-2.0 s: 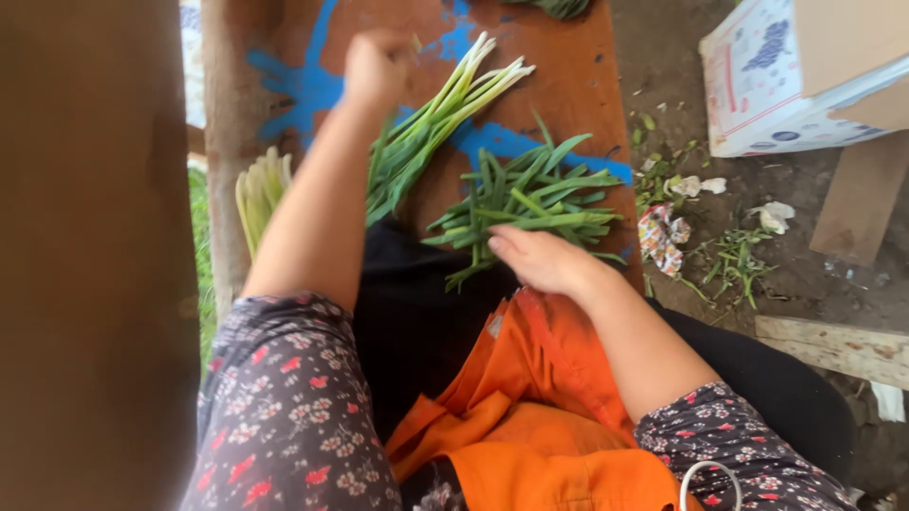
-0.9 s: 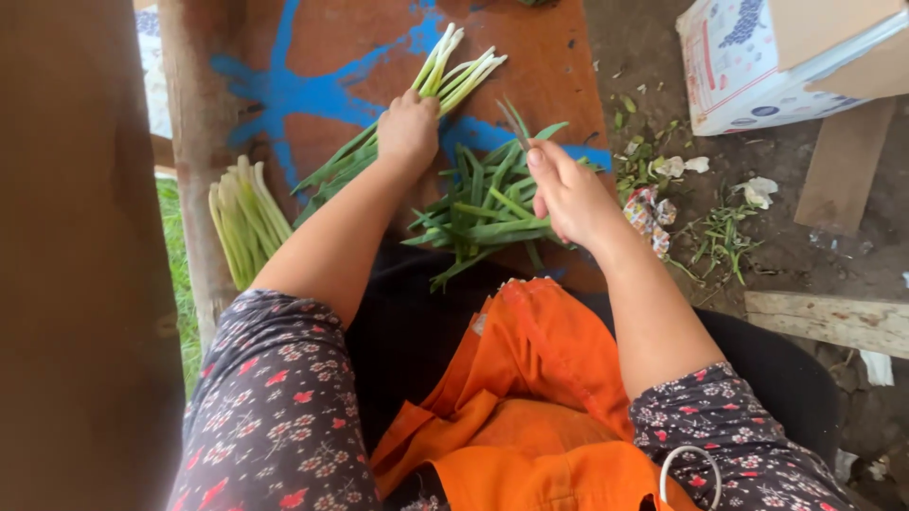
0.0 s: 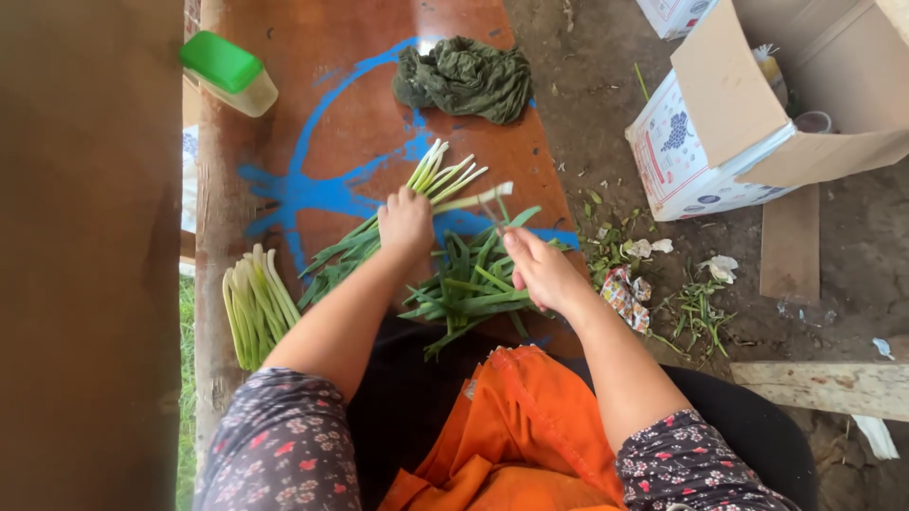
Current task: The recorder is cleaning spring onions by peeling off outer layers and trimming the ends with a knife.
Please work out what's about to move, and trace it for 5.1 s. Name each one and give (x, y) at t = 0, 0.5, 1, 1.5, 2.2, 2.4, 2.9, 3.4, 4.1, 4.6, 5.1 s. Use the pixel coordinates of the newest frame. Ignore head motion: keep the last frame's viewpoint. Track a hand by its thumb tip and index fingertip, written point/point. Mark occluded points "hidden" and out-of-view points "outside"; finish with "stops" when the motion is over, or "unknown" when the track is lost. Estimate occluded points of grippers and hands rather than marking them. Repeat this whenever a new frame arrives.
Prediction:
black-handled knife: (504, 237) (520, 241) (508, 248) (498, 254) (530, 234) (516, 241) (458, 299) (458, 295) hidden hidden (516, 245)
spring onion: (438, 209) (364, 148) (410, 214) (430, 242) (454, 294) (374, 262) hidden hidden hidden hidden hidden
left hand: (425, 211)/(422, 207) (383, 166)/(382, 161) (447, 212)/(435, 206) (474, 237)/(460, 234) (484, 268)/(468, 265) (405, 233)/(396, 230) (233, 314)/(214, 301) (231, 327)/(225, 308) (238, 300)/(214, 281) (400, 205)/(404, 192) (374, 191)/(361, 182)
right hand: (510, 234)/(504, 230) (524, 220)/(495, 210) (518, 226)/(484, 215) (505, 235)/(488, 236) (549, 215)/(533, 226) (532, 224)/(504, 257) (447, 295)/(449, 256) (450, 292)/(448, 257) (450, 291)/(449, 258) (459, 278)/(458, 251) (514, 225)/(504, 209)

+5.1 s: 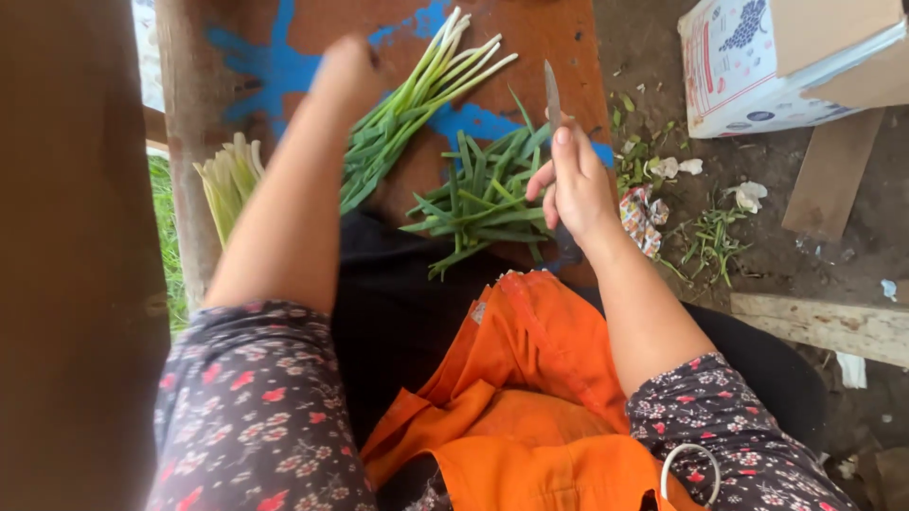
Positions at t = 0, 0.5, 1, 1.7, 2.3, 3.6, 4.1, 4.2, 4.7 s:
black-handled knife: (558, 159) (568, 153) (568, 137) (573, 166) (554, 165) (507, 213) (531, 177) (534, 175) (497, 205)
spring onion: hidden hidden hidden outside (455, 92) (330, 66) (425, 114) (439, 127) hidden
left hand: (391, 79)/(375, 67) (401, 115)/(407, 107) (458, 118)/(458, 114) outside (515, 117)/(497, 111) (377, 58)/(360, 67) (498, 126)/(477, 125) (512, 137)/(490, 131) (305, 104)/(286, 90)
right hand: (563, 134)/(549, 115) (578, 129)/(560, 108) (580, 145)/(570, 122) (594, 142)/(558, 103) (580, 138)/(533, 130) (514, 177)/(490, 150) (556, 143)/(511, 141) (560, 142)/(512, 173) (498, 193)/(487, 166)

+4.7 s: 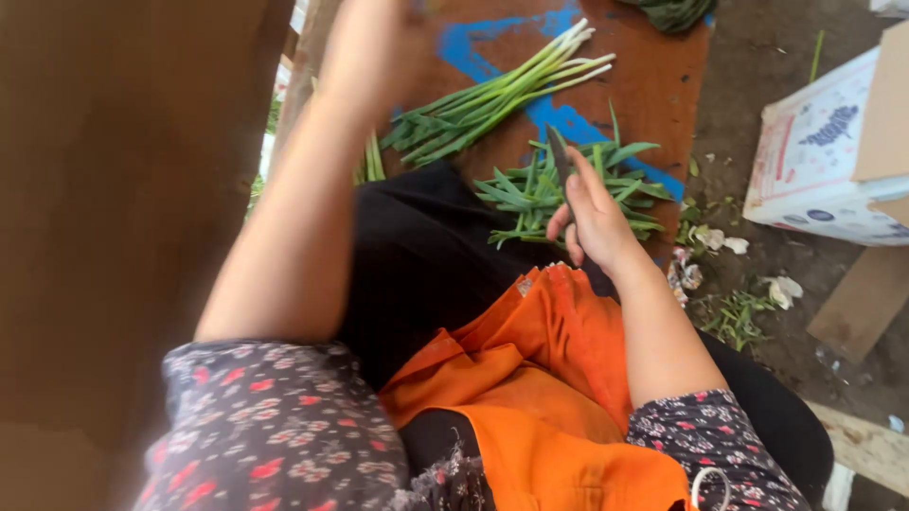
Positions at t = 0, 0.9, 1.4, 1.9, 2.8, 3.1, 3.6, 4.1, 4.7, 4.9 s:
black-handled knife: (570, 187) (567, 179) (560, 171) (553, 162) (639, 163) (641, 172) (631, 175) (661, 160) (646, 163) (612, 176)
spring onion: hidden hidden hidden (485, 10) (612, 39) (609, 65) outside (564, 52) (583, 111) (622, 60)
left hand: (441, 33)/(428, 16) (454, 64)/(454, 52) (505, 86)/(495, 77) (485, 19)/(486, 14) (639, 97)/(635, 82) (637, 121)/(637, 103) (597, 26)/(600, 12) (609, 60)/(595, 54) (653, 155)/(648, 142) (647, 121)/(653, 94)
right hand: (578, 173)/(569, 151) (568, 175)/(564, 150) (561, 164)/(555, 140) (559, 165)/(555, 140) (682, 132)/(633, 117) (683, 139)/(631, 133) (664, 151)/(630, 164) (699, 145)/(668, 103) (690, 142)/(635, 146) (644, 143)/(598, 164)

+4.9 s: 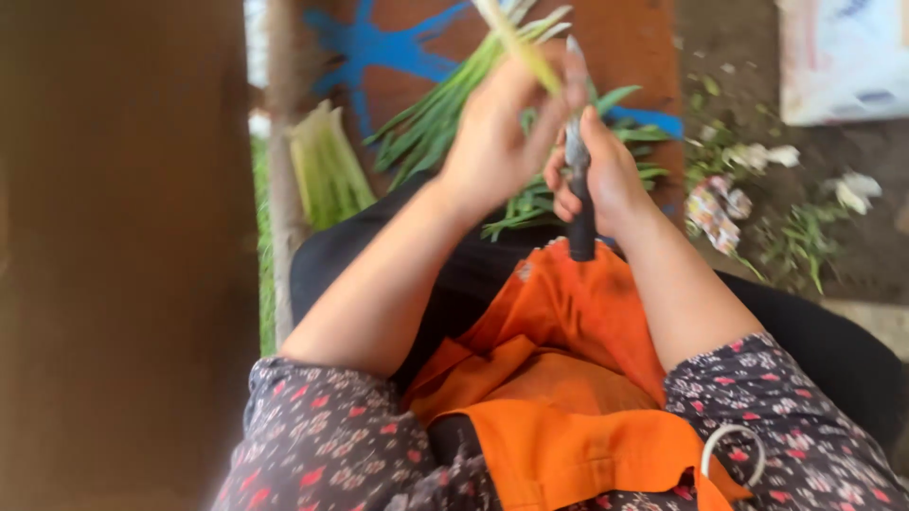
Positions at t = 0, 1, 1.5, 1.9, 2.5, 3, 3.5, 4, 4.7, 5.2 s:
black-handled knife: (577, 149) (556, 179) (552, 172) (559, 164) (576, 151) (573, 158) (571, 156) (564, 133) (564, 151) (574, 116)
spring onion: hidden hidden hidden (454, 18) (275, 141) (297, 173) hidden hidden hidden hidden
spring onion: hidden hidden hidden hidden hidden hidden hidden hidden outside (461, 21)
left hand: (567, 96)/(562, 69) (375, 105)/(360, 99) (466, 68)/(465, 60) (455, 17)/(465, 1) (282, 167)/(280, 151) (289, 179)/(289, 177) (289, 179)/(291, 182) (452, 55)/(448, 52) outside (479, 44)/(489, 40)
right hand: (598, 107)/(559, 141) (546, 144)/(537, 127) (548, 141)/(537, 123) (557, 131)/(542, 115) (575, 119)/(554, 106) (572, 122)/(556, 112) (572, 122)/(555, 106) (567, 124)/(559, 108) (565, 123)/(549, 110) (597, 83)/(558, 58)

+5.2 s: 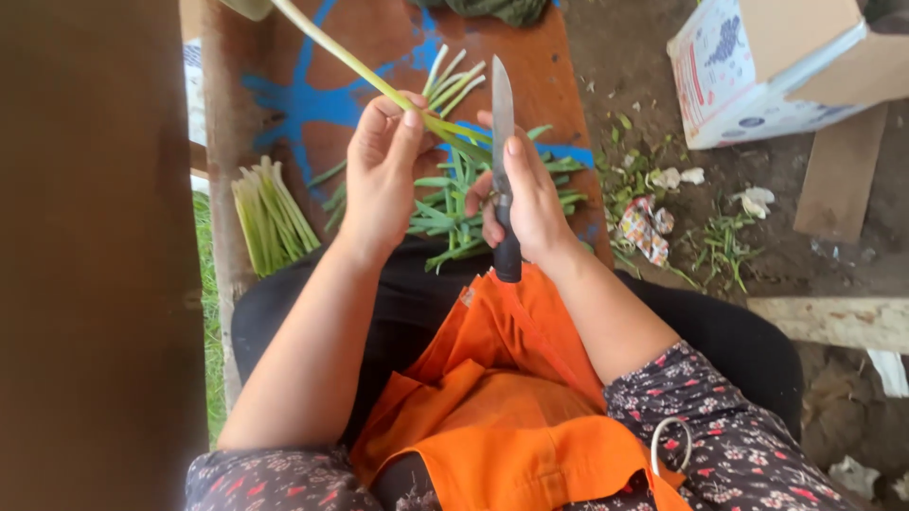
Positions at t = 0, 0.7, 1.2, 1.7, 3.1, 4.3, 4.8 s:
black-handled knife: (504, 168) (505, 174) (502, 177) (508, 178) (504, 209) (500, 210) (509, 198)
spring onion: (389, 91) (376, 103) (412, 134) (455, 179) hidden hidden hidden
bunch of trimmed spring onions: (271, 217) (271, 217) (271, 217) (271, 217) (271, 217) (275, 206) (269, 179)
left hand: (408, 110)/(417, 106) (408, 115)/(408, 110) (461, 146)/(451, 141) (494, 173)/(484, 166) (268, 261)/(254, 253) (303, 208)/(234, 156) (286, 149)/(258, 137)
right hand: (519, 139)/(485, 117) (515, 154)/(488, 134) (511, 157)/(487, 150) (518, 147)/(503, 160) (493, 189)/(482, 158) (491, 190)/(483, 158) (500, 181)/(492, 146)

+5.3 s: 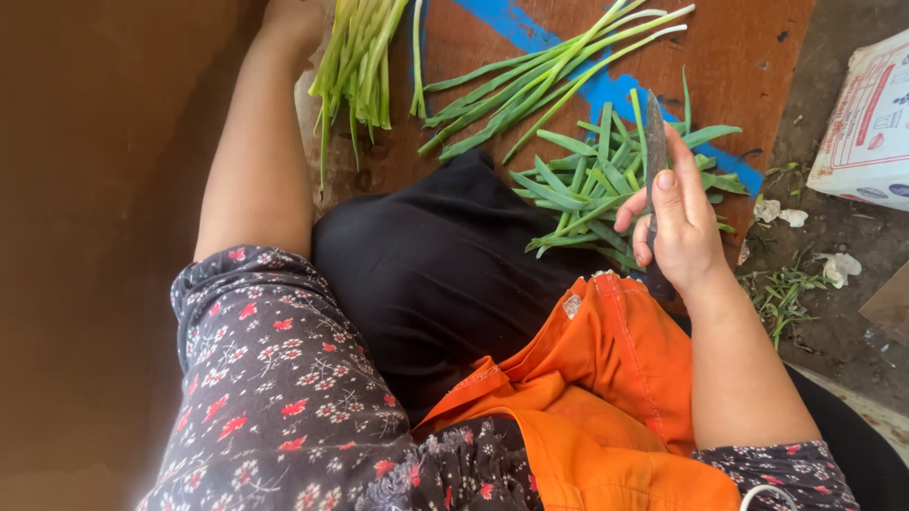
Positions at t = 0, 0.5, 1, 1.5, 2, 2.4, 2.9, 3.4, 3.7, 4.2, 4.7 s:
black-handled knife: (658, 192) (654, 195) (655, 193) (652, 194) (645, 194) (657, 193) (670, 171) (638, 185) (639, 196) (616, 209) (614, 205)
spring onion: hidden hidden hidden hidden hidden outside (623, 43) (626, 86) (710, 191) hidden hidden
left hand: (337, 14)/(334, 6) (333, 24)/(336, 25) (327, 43)/(328, 37) (330, 58)/(326, 34) (321, 54)/(325, 34) outside (632, 71)/(629, 51) (632, 130)/(637, 108) (665, 199)/(686, 180) (370, 9)/outside (370, 46)/(360, 22)
right hand: (670, 170)/(661, 124) (663, 173)/(658, 128) (665, 172)/(659, 128) (663, 173)/(657, 128) (656, 171)/(650, 128) (671, 173)/(658, 134) (714, 145)/(669, 110) (666, 151)/(637, 149) (653, 156)/(621, 170) (626, 171)/(614, 148) (623, 169)/(613, 145)

